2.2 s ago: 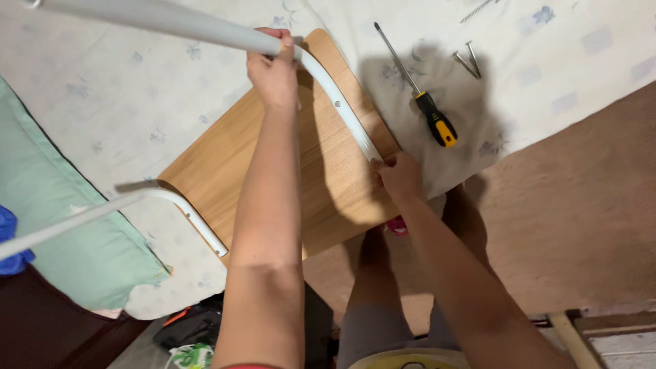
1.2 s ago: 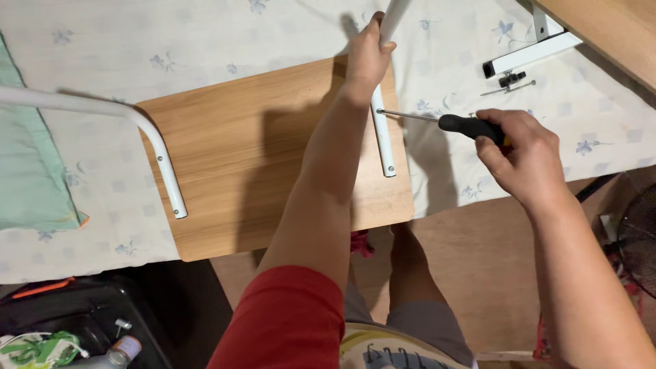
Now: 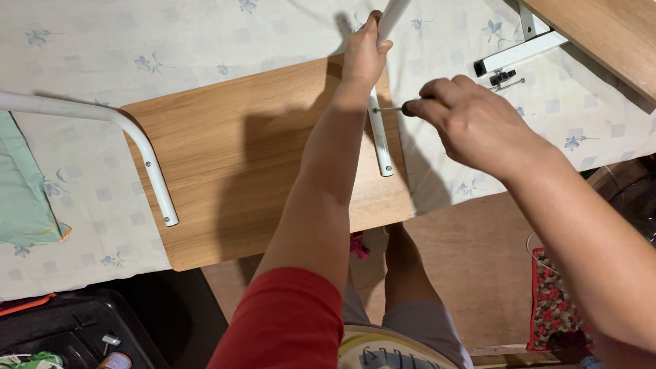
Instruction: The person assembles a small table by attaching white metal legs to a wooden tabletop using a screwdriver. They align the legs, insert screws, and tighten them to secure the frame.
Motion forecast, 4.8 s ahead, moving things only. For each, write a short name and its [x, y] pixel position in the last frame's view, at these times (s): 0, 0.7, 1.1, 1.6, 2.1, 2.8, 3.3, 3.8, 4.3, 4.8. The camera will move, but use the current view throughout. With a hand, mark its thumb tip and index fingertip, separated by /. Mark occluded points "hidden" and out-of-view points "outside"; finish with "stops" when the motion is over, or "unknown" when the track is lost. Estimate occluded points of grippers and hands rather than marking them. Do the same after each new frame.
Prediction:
black and yellow screwdriver: [416, 108] [408, 77] [415, 72] [411, 77] [406, 79] [406, 76] [399, 77] [409, 76] [410, 75] [407, 79]
curved white metal leg: [380, 37] [384, 35] [386, 34] [385, 34] [388, 32] [383, 37] [394, 15] [396, 1] outside [381, 100]
silver screw: [375, 110] [373, 109] [374, 110] [373, 109] [374, 108] [372, 111] [374, 112] [377, 104] [383, 97] [381, 96]
left hand: [388, 43]/[382, 17] [389, 42]/[383, 19] [388, 42]/[385, 17] [391, 43]/[385, 20] [393, 40]/[388, 16] [394, 47]/[385, 19] [390, 20]/outside [404, 11]/outside outside outside
right hand: [442, 119]/[414, 100] [397, 94]/[430, 66] [402, 90]/[447, 68] [395, 89]/[424, 34] [393, 90]/[411, 43] [416, 57]/outside [403, 78]/[407, 23] [405, 81]/[422, 43] [415, 85]/[414, 54] [411, 77]/[435, 59]

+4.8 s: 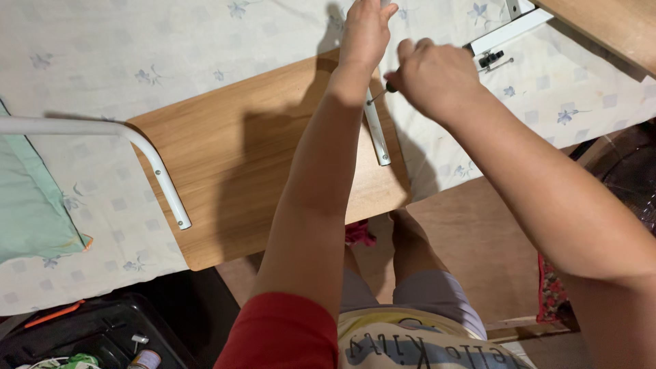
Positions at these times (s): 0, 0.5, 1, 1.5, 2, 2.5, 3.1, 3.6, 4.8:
black and yellow screwdriver: [393, 84] [397, 75] [387, 86] [388, 87] [390, 91] [390, 90] [378, 93] [384, 98] [382, 93]
curved white metal leg: [371, 106] [369, 106] [371, 118] [371, 120] [374, 120] [373, 116] [369, 121] [369, 125] [373, 119]
right hand: [395, 82]/[418, 63] [390, 88]/[419, 55] [393, 98]/[378, 60] [404, 80]/[399, 69] [406, 88]/[409, 80] [393, 95]/[414, 81] [378, 87]/[402, 75] [384, 97]/[407, 71] [389, 91]/[409, 77]

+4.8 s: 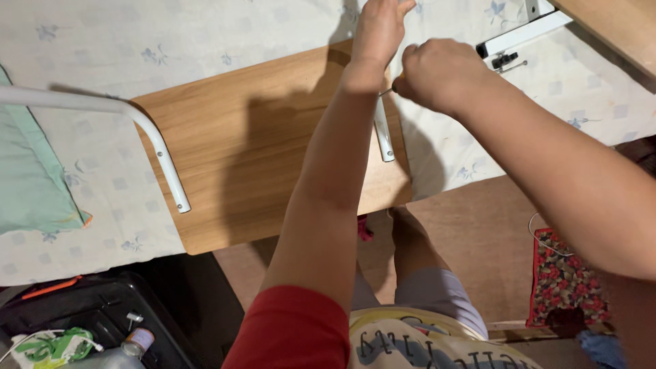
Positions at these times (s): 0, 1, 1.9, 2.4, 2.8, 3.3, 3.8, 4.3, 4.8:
black and yellow screwdriver: [396, 87] [433, 79] [472, 134] [467, 129] [467, 127] [438, 124] [426, 112] [428, 117] [431, 117]
curved white metal leg: [381, 115] [393, 47] [405, 56] [400, 59] [396, 53] [391, 56] [390, 61] [394, 53] [395, 56]
silver screw: [380, 94] [391, 78] stops
silver screw: [390, 154] [390, 154] [390, 154] [391, 121] [394, 126] [401, 132] [403, 130] [397, 135] [391, 140]
left hand: [412, 4]/outside [390, 123]/[383, 121] [418, 135]/[421, 121] [414, 130]/[415, 118] [412, 129]/[412, 113] [407, 126]/[410, 112] [402, 127]/[405, 114] [397, 125]/[407, 110] [401, 120]/[409, 110]
right hand: [404, 85]/[424, 73] [437, 87]/[444, 60] [484, 139]/[492, 124] [482, 137]/[488, 121] [483, 134]/[487, 115] [454, 134]/[444, 118] [429, 105]/[450, 89] [431, 116]/[452, 94] [429, 133]/[425, 86]

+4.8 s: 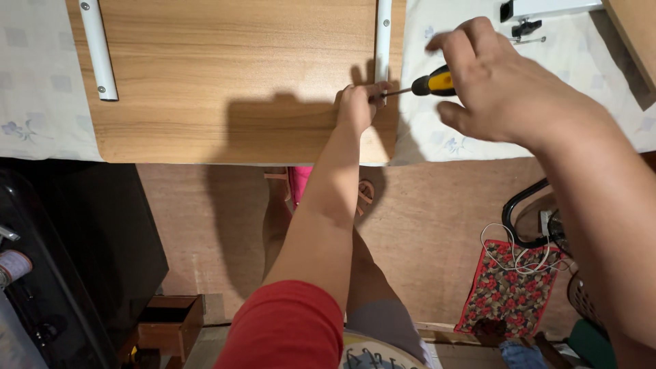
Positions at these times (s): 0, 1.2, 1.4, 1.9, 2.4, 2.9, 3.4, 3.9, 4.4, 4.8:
black and yellow screwdriver: [428, 84] [422, 84] [425, 77] [424, 90] [417, 90] [428, 94] [419, 102] [418, 95] [418, 103] [425, 98]
curved white metal leg: [384, 12] [383, 1] [384, 4] [379, 1] [375, 1] outside outside [385, 2] outside outside
silver screw: [383, 95] [386, 98] [385, 92] [383, 93] [380, 96] [372, 98] [369, 97] [375, 98] [378, 95] [382, 96]
left hand: [379, 95]/[390, 84] [379, 92]/[388, 82] [376, 96]/[390, 83] [375, 89]/[385, 84] [376, 87]/[382, 79] [364, 103]/[381, 89] [373, 109]/[383, 95] [373, 107]/[387, 92] [363, 109]/[383, 90] [370, 107]/[371, 71]
right hand: [423, 106]/[429, 38] [422, 88]/[428, 34] [434, 72]/[480, 60] [423, 95]/[452, 56] [427, 97]/[417, 60] [445, 99]/[463, 85] [436, 103]/[462, 101] [422, 96]/[448, 86] [427, 120]/[434, 102] [434, 124]/[443, 85]

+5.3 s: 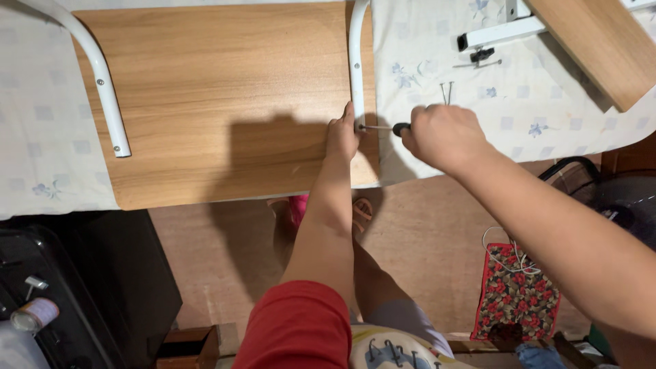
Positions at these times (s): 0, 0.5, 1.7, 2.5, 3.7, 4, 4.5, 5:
black and yellow screwdriver: [402, 129] [386, 133] [373, 95] [367, 90] [356, 77] [364, 78] [362, 80] [356, 70]
curved white metal leg: [357, 23] [362, 25] [329, 96] [331, 107] [338, 108] [341, 107] [335, 114] [341, 107]
silver screw: [357, 66] [357, 66] [329, 89] hidden [337, 84] [338, 82] stops
silver screw: [362, 127] [363, 129] [339, 148] stops
left hand: [362, 133]/[348, 100] [369, 136]/[355, 104] outside outside outside outside outside outside
right hand: [403, 131]/[423, 130] [414, 137]/[407, 130] [385, 107]/[387, 90] [383, 103]/[381, 88] [353, 79]/[370, 75] [368, 82]/[373, 57] [361, 89]/[381, 65] [363, 71]/[373, 66]

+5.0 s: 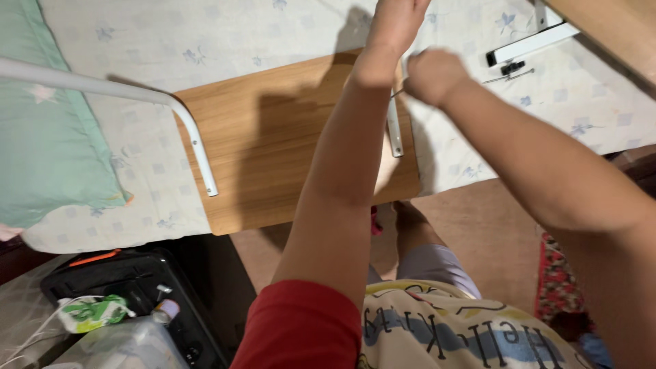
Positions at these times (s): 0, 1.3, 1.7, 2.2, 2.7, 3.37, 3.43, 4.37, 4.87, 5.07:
curved white metal leg: [394, 118] [391, 147] [389, 146] [385, 149] [429, 6] [449, 1] [396, 153] [391, 144] [388, 139] [385, 134]
left hand: outside [435, 3]/outside [436, 2]/outside [431, 10]/outside [438, 16]/outside [457, 5]/outside [455, 5]/outside unknown
right hand: [413, 89]/[422, 82] [405, 90]/[421, 87] [398, 104]/[401, 103] [396, 128]/[393, 127] [389, 119]/[394, 118] [385, 100]/[401, 93] [391, 102]/[400, 93] [401, 103]/[413, 80] [412, 99]/[416, 95] [408, 86]/[423, 84]

